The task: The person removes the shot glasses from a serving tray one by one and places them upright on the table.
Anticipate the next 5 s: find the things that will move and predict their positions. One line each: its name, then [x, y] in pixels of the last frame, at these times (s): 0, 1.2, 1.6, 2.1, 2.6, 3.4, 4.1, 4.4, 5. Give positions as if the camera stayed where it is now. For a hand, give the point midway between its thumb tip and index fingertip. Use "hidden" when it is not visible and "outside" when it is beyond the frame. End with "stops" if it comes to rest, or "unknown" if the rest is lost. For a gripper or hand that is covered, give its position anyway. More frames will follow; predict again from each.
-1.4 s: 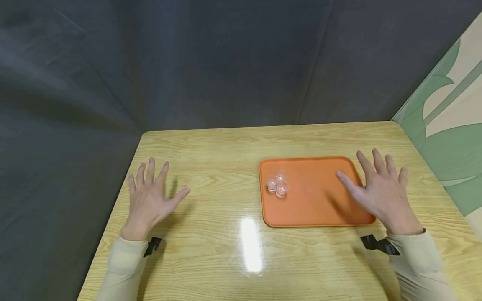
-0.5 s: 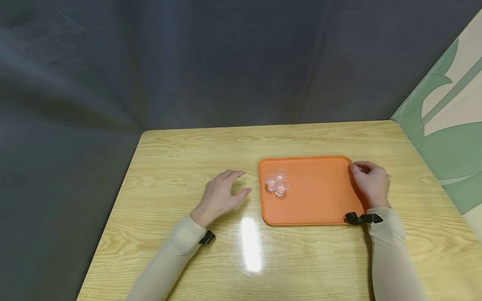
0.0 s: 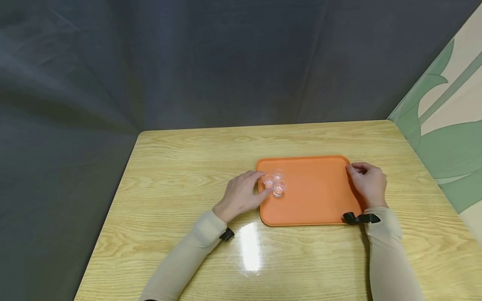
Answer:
clear shot glass: [268, 182] [255, 182] [219, 180] [180, 175] [170, 172] stops
left hand: [273, 181] [262, 180] [227, 178] [187, 170] [175, 167] [231, 179] [285, 191] [290, 191] [295, 189]

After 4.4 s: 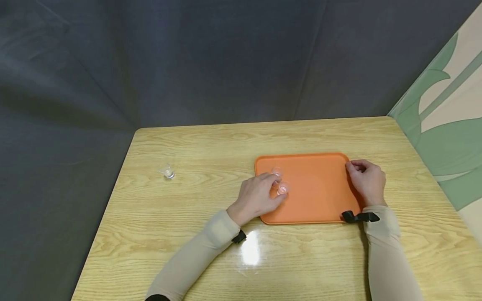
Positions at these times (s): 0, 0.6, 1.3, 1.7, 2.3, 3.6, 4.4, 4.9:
clear shot glass: [282, 190] [284, 189] [260, 190] [230, 187] [180, 177] hidden [180, 176] [180, 176]
left hand: [288, 190] [293, 187] [266, 188] [238, 185] [186, 172] [219, 171] [279, 176] [285, 171]

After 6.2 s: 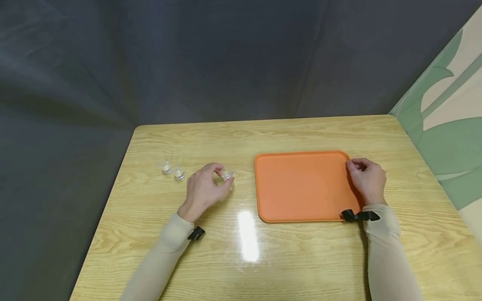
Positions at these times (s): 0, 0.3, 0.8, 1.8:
clear shot glass: [227, 177] [203, 178] [173, 177] [165, 177]
left hand: [234, 174] [209, 175] [178, 177] [168, 174]

